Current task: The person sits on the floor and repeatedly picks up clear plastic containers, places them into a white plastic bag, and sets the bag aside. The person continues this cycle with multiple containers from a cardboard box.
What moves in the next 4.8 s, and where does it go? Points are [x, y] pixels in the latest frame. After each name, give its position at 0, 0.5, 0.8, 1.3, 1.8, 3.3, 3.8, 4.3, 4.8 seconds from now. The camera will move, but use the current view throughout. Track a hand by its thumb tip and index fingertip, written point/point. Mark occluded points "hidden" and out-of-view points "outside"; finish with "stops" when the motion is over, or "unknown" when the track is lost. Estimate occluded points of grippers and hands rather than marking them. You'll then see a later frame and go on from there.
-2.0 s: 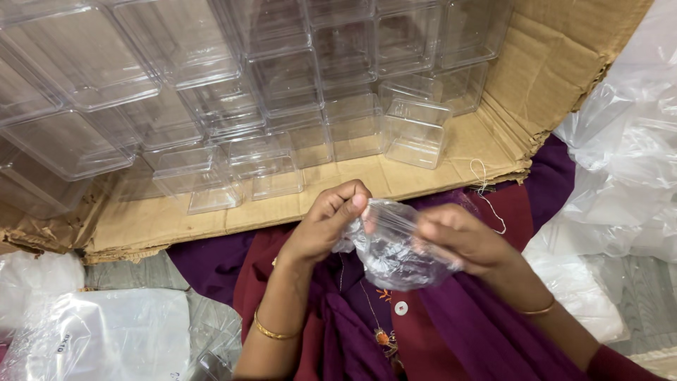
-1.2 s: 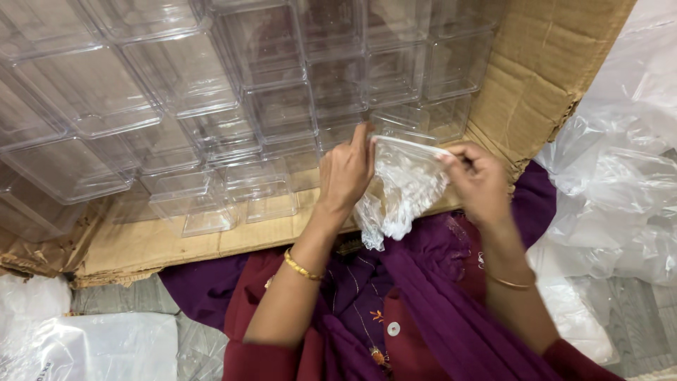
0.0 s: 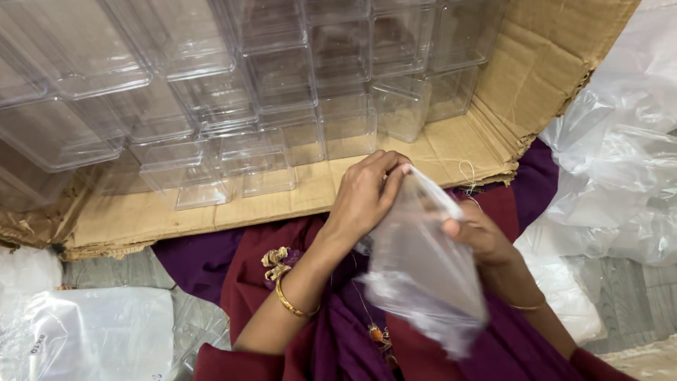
clear plastic container: [257, 162] [257, 162] [257, 162] [257, 162] [257, 162] [322, 203] [352, 264] [670, 107] hidden
thin translucent plastic bag: [425, 265] [649, 174] hidden hidden hidden hidden hidden hidden hidden
thin translucent plastic bag: [367, 232] [371, 216] [381, 209] [368, 225] [339, 214] [335, 220] [352, 272] [671, 104] hidden
left hand: [406, 166]/[408, 161] [377, 170]/[387, 158] [390, 181]/[393, 163] [374, 198]/[366, 191] [304, 192]/[300, 191] [278, 204]/[285, 193] [310, 182]/[317, 177] [367, 173]/[370, 168] [366, 173]/[369, 169]
right hand: [461, 216]/[426, 209] outside [402, 210]/[415, 179] [394, 203]/[392, 184] [391, 184]/[383, 183] [355, 168]/[346, 159] [355, 208]/[334, 217] outside [559, 89]/[579, 42]

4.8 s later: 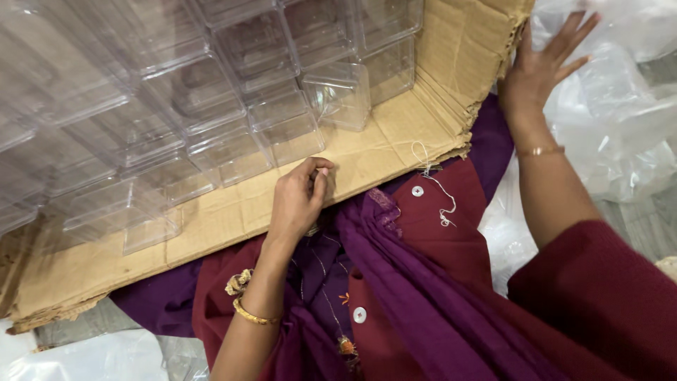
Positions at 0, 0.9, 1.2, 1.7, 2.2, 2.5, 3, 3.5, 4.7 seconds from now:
packet of white plastic bags: [506, 238] [527, 270] [516, 225] [416, 247] [452, 239] [446, 240] [451, 234] [456, 285] [402, 195]
bunch of white plastic bags: hidden hidden hidden hidden hidden hidden [419, 193] [362, 191] [351, 191]
left hand: [324, 170]/[328, 164] [329, 166]/[334, 161] [329, 166]/[334, 160] [382, 191]/[387, 171] [419, 253]/[423, 240] [416, 217]/[408, 199] [396, 191]/[394, 187] [296, 155]/[292, 150] [329, 197]/[314, 176]
right hand: [508, 44]/outside [542, 265]/[539, 265] [597, 261]/[599, 250] [493, 211]/[472, 207] [465, 211]/[455, 200] [434, 201]/[432, 191] [434, 215]/[431, 205] [410, 213]/[409, 193] [325, 124]/[326, 131]

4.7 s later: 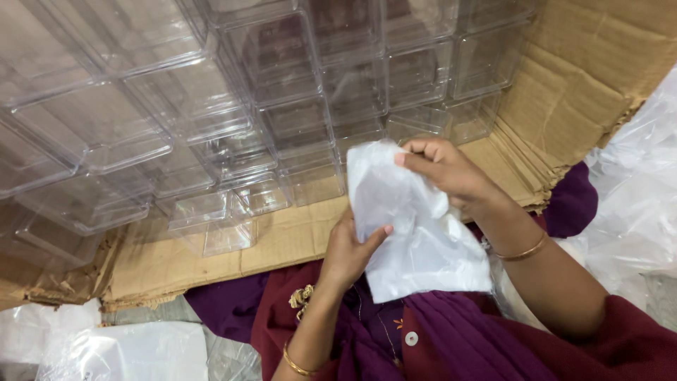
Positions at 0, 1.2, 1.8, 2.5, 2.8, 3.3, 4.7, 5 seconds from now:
bunch of white plastic bags: [413, 228] [360, 249] [366, 254] [366, 266] [362, 270] [357, 266] [395, 254] [400, 253]
thin translucent plastic bag: hidden hidden hidden [388, 226] [389, 228] [385, 213] [661, 173] hidden
left hand: [389, 230]/[375, 205] [336, 240]/[339, 220] [369, 204]/[365, 194] [363, 195]/[352, 200] [363, 195]/[374, 211] [338, 186]/[332, 179] [406, 206]/[412, 195] [418, 200]/[417, 194]
right hand: [398, 160]/[397, 166] [423, 196]/[411, 175] [393, 212]/[391, 208] [407, 198]/[397, 190] [418, 188]/[407, 184] [404, 163]/[396, 153] outside/[672, 175] [541, 200]/[558, 181]

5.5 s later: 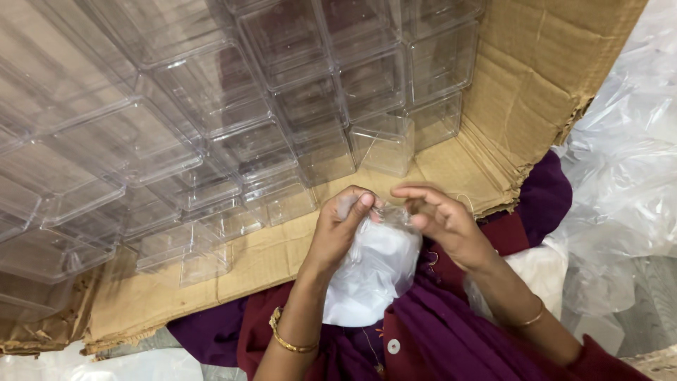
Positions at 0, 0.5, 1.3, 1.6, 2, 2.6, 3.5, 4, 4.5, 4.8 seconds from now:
clear plastic container: [383, 144] [383, 144] [430, 241] [418, 251] [429, 302] hidden hidden hidden hidden hidden
clear plastic container: [280, 198] [280, 198] [280, 198] [280, 198] [280, 198] [280, 198] [280, 198] [288, 204] [348, 269] [347, 268]
bunch of white plastic bags: [368, 270] [359, 269] [366, 301] [355, 302] [353, 291] [364, 275] [347, 287] [308, 259] [322, 332] [334, 327]
thin translucent plastic bag: [391, 228] [406, 232] [432, 257] [421, 270] [430, 311] hidden hidden hidden hidden hidden
thin translucent plastic bag: hidden hidden hidden hidden hidden hidden [360, 248] [296, 217] [385, 269] [366, 272]
left hand: [370, 199]/[380, 208] [347, 192]/[345, 207] [381, 223]/[389, 213] [370, 227]/[372, 214] [397, 211]/[398, 215] [370, 210]/[371, 214] [312, 219]/[332, 226] [263, 212]/[251, 189] [303, 285]/[313, 264] [309, 258]/[314, 245]
right hand: [412, 214]/[402, 199] [469, 197]/[459, 217] [486, 229]/[476, 206] [442, 234]/[442, 215] [457, 244]/[425, 247] [549, 178]/[556, 157] [379, 216]/[377, 236] [328, 181]/[306, 164] [393, 269]/[390, 238] [379, 221]/[372, 215]

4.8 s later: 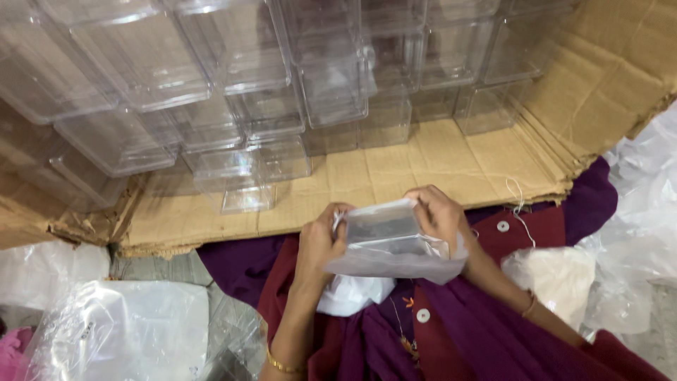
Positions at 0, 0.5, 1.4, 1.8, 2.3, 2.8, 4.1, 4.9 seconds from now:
clear plastic container: [235, 180] [235, 180] [235, 180] [235, 180] [260, 199] [339, 242] hidden hidden
bunch of white plastic bags: [354, 291] [361, 262] [363, 261] [381, 264] [287, 241] [337, 279] [379, 238] [371, 244]
thin translucent plastic bag: [394, 246] [654, 180] hidden hidden hidden hidden hidden hidden
thin translucent plastic bag: hidden hidden hidden [364, 226] [266, 201] [346, 247] hidden hidden
left hand: [341, 221]/[348, 209] [358, 203]/[360, 179] [351, 195]/[355, 213] [324, 201]/[342, 215] [219, 192]/[191, 175] [293, 225]/[299, 221] [383, 177]/[382, 174] [360, 160]/[351, 172]
right hand: [415, 200]/[409, 194] outside/[659, 124] [394, 172]/[386, 176] [372, 189]/[374, 204] [276, 155]/[254, 140] [366, 199]/[360, 194] [604, 137]/[624, 115] [436, 127]/[430, 131]

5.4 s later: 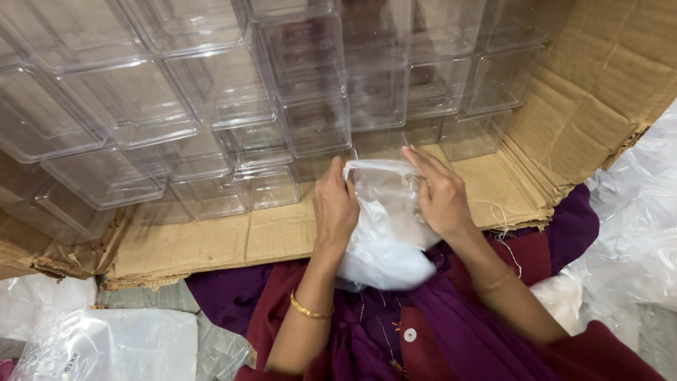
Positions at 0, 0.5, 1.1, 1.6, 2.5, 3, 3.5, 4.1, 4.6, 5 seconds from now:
clear plastic container: [383, 188] [410, 247] [423, 289] hidden hidden hidden hidden hidden hidden hidden
clear plastic container: [318, 125] [318, 125] [318, 125] [318, 125] [318, 125] [318, 125] [318, 125] [328, 160] [382, 236] [382, 253]
bunch of white plastic bags: [379, 259] [365, 297] [355, 317] [375, 265] [379, 263] [363, 271] [332, 256] [318, 240] [340, 309] [332, 302]
thin translucent plastic bag: [389, 206] [419, 259] [422, 294] hidden hidden hidden hidden hidden hidden hidden
thin translucent plastic bag: hidden hidden hidden hidden hidden [370, 201] [359, 188] [334, 165] [390, 258] [403, 262]
left hand: [351, 172]/[348, 164] [367, 226]/[376, 226] [390, 213]/[387, 224] [387, 202]/[390, 182] [388, 197]/[384, 201] [352, 178]/[359, 184] [309, 159]/[301, 167] [289, 137]/[289, 108] [338, 230]/[347, 206] [341, 228]/[345, 217]
right hand: [423, 174]/[406, 145] [435, 228]/[427, 219] [444, 233]/[417, 232] outside [396, 206]/[390, 198] [378, 169]/[371, 170] [366, 113]/[358, 111] [374, 131]/[361, 112] [433, 213]/[424, 198] [403, 216]/[402, 201]

